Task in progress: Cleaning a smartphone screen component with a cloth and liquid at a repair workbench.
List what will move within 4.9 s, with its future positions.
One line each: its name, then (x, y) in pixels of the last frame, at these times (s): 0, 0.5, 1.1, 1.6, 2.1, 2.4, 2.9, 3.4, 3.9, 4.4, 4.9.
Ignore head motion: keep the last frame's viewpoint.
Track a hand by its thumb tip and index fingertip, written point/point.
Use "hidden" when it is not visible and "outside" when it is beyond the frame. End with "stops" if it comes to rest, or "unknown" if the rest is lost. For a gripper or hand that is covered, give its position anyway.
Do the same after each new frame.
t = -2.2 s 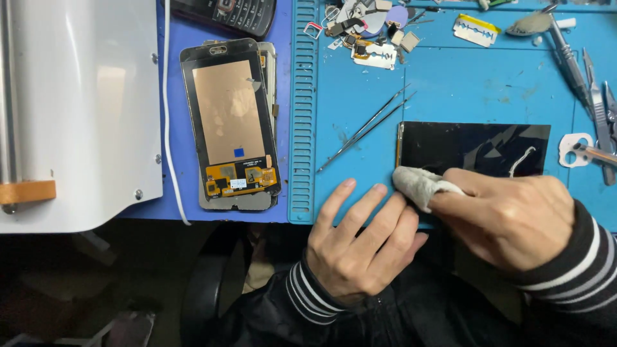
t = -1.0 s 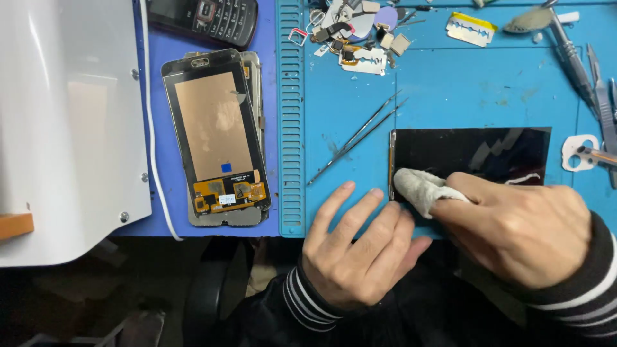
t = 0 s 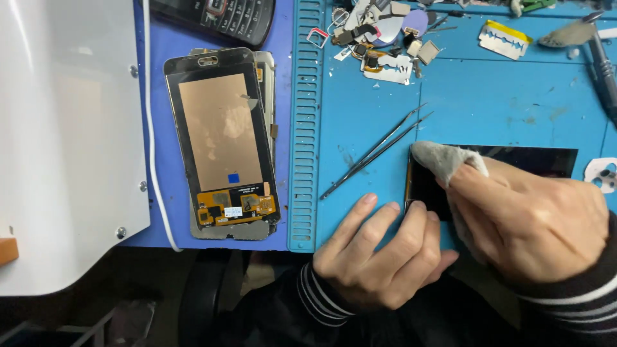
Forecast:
white cleaning cloth: (449, 164) (461, 167) (456, 163) (486, 173) (458, 171) (450, 166) (450, 200) (458, 216) (458, 192) (454, 183) (455, 192)
left hand: (456, 243)/(433, 218) (453, 239)/(437, 217) (451, 239)/(437, 216) (453, 240)/(439, 217) (450, 240)/(434, 219) (445, 237)/(430, 223) (443, 240)/(420, 237) (442, 240)/(414, 243) (439, 240)/(414, 245) (438, 240)/(415, 242) (432, 238)/(416, 243)
right hand: (473, 197)/(458, 181) (478, 197)/(454, 177) (481, 194)/(469, 178) (498, 202)/(478, 173) (485, 209)/(471, 190) (472, 201)/(460, 189) (481, 228)/(452, 196) (484, 241)/(464, 218) (482, 226)/(464, 200) (477, 220)/(459, 193) (482, 221)/(451, 194)

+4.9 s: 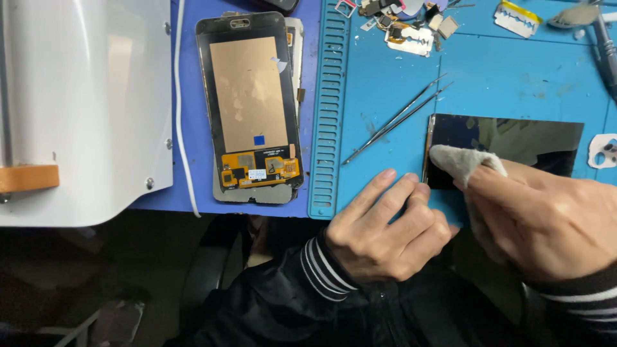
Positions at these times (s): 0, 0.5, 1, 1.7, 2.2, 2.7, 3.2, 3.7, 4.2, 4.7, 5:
white cleaning cloth: (467, 167) (465, 164) (470, 194) (456, 162) (458, 204) (481, 197) (482, 190) (479, 157) (509, 193) (492, 199) (491, 194)
left hand: (448, 205)/(432, 211) (449, 206)/(429, 212) (448, 204)/(434, 212) (456, 210)/(432, 212) (467, 225)/(438, 217) (464, 220)/(442, 210) (464, 220)/(441, 207) (462, 221)/(438, 208) (464, 223)/(454, 195) (461, 221)/(443, 200) (459, 220)/(441, 199)
right hand: (492, 194)/(463, 168) (489, 188)/(456, 164) (496, 224)/(465, 194) (483, 196)/(467, 180) (494, 241)/(475, 210) (506, 221)/(479, 191) (505, 217)/(471, 168) (497, 195)/(484, 173) (526, 229)/(505, 205) (517, 220)/(488, 184) (520, 220)/(496, 195)

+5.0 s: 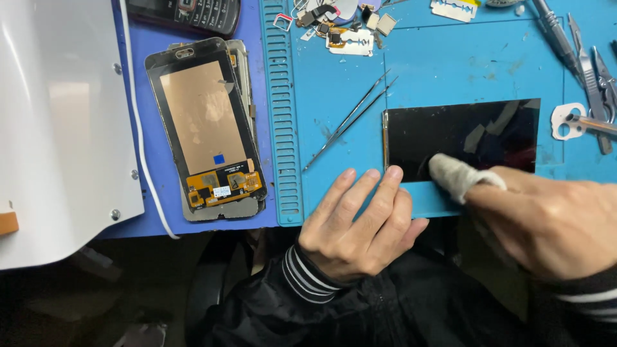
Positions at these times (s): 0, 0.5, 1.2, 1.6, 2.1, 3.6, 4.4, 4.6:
white cleaning cloth: (462, 178) (458, 181) (467, 182) (466, 184) (464, 181) (462, 180) (453, 186) (445, 172)
right hand: (493, 201)/(466, 179) (487, 204)/(466, 184) (491, 215)/(456, 181) (491, 213)/(452, 181) (491, 211)/(458, 182) (487, 212)/(456, 182) (482, 214)/(442, 181) (472, 205)/(447, 179)

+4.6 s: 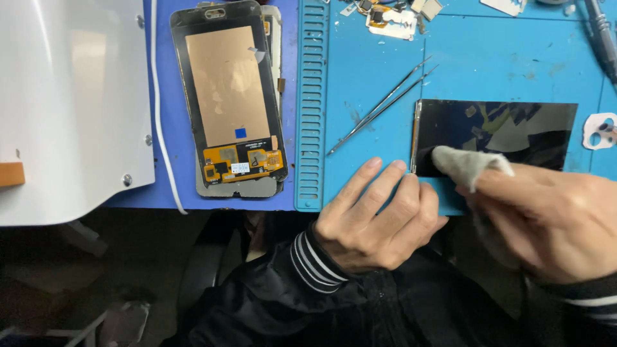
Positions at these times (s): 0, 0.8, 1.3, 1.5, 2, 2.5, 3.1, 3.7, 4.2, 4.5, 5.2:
white cleaning cloth: (471, 169) (466, 164) (466, 157) (470, 169) (476, 175) (479, 177) (461, 169) (477, 179) (478, 177) (484, 182) (475, 186)
left hand: (444, 200)/(430, 184) (441, 199)/(427, 190) (444, 199)/(429, 189) (442, 201)/(429, 190) (444, 201)/(431, 191) (441, 196)/(427, 191) (436, 194)/(424, 191) (435, 193)/(427, 191) (439, 196)/(427, 190) (436, 194)/(427, 191) (432, 194)/(418, 200)
right hand: (496, 204)/(473, 176) (482, 201)/(453, 165) (485, 195)/(463, 169) (491, 211)/(458, 173) (494, 209)/(464, 178) (497, 206)/(456, 171) (490, 197)/(449, 164) (496, 204)/(456, 171) (502, 209)/(465, 172) (504, 211)/(466, 182) (490, 212)/(457, 193)

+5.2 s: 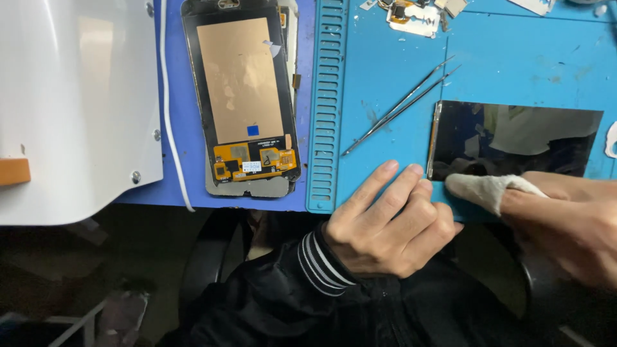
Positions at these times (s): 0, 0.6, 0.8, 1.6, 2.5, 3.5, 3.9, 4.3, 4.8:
white cleaning cloth: (490, 191) (480, 186) (491, 195) (501, 203) (499, 208) (494, 205) (557, 201) (541, 204) (475, 202)
left hand: (452, 199)/(436, 205) (458, 206)/(439, 204) (450, 197)/(438, 203) (459, 207)/(433, 207) (469, 218)/(460, 192) (469, 218)/(464, 186) (465, 218)/(461, 192) (468, 217)/(459, 191) (464, 215)/(454, 193)
right hand: (504, 219)/(470, 197) (510, 223)/(471, 190) (505, 224)/(475, 208) (501, 213)/(501, 231) (548, 243)/(483, 199) (539, 231)/(504, 217) (543, 229)/(510, 201) (535, 235)/(501, 216) (522, 231)/(481, 204)

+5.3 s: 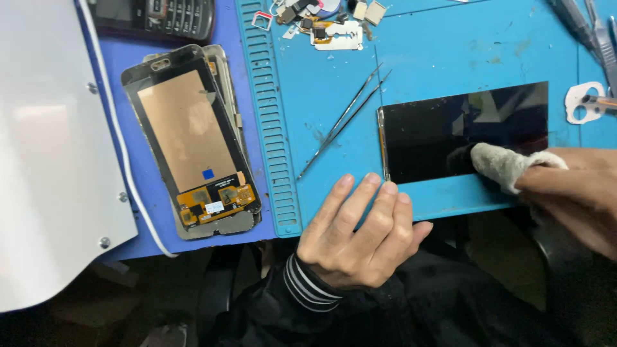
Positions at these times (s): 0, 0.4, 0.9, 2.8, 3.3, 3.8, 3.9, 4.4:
white cleaning cloth: (508, 166) (584, 143) (465, 331) hidden hidden (313, 288) outside outside
left hand: (421, 213)/(399, 198) (426, 218)/(400, 201) outside/(516, 304) (306, 165)/(301, 158) (301, 176)/(279, 166) (266, 316)/(298, 296) outside outside
right hand: (522, 196)/(501, 186) (576, 169)/(564, 154) (486, 313)/(472, 295) outside unknown

